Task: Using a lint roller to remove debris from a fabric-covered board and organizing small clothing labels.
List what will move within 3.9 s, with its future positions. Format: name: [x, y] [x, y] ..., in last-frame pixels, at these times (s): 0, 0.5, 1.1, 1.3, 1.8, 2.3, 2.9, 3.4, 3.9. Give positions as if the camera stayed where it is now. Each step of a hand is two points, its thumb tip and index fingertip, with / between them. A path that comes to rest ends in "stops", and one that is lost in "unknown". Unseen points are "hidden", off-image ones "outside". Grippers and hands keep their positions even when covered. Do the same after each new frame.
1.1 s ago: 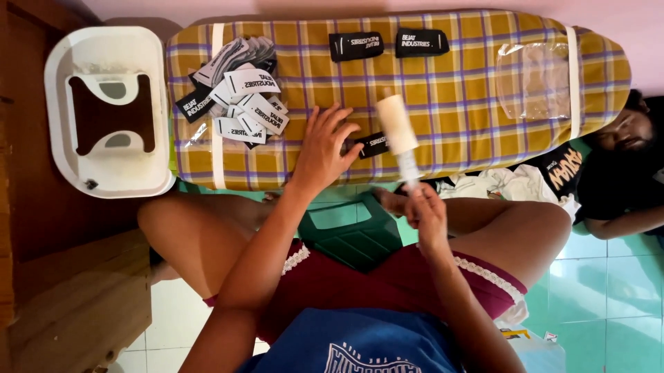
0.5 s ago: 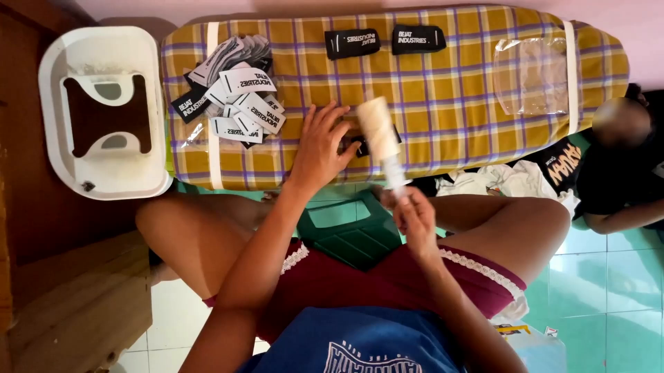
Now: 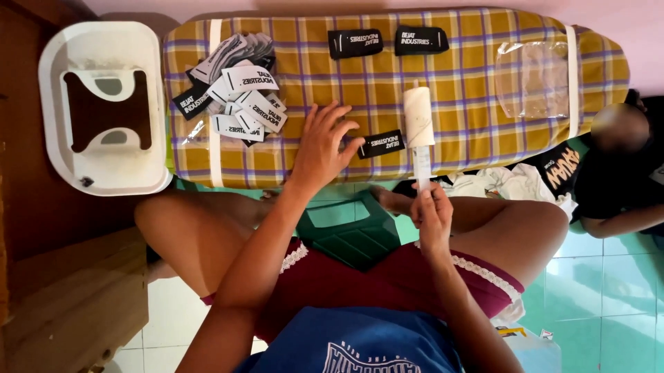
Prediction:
lint roller with clear plastic handle: [420, 141] [395, 150] [385, 160] [400, 156] [395, 150] [451, 192] [392, 133] [328, 132] [343, 146]
left hand: [363, 137]/[357, 128] [359, 139]/[356, 128] [359, 138]/[355, 128] [357, 141]/[361, 102] [358, 141]/[369, 106] [356, 145]/[364, 123] [401, 182]/[403, 139] [323, 102]/[336, 109] [338, 113]/[353, 122]
right hand: [429, 191]/[414, 188] [409, 198]/[395, 198] [398, 211]/[385, 208] [407, 206]/[395, 204] [378, 190]/[387, 207] [392, 193]/[400, 210] [368, 178]/[362, 188] [357, 218]/[370, 187] [346, 234]/[351, 201]

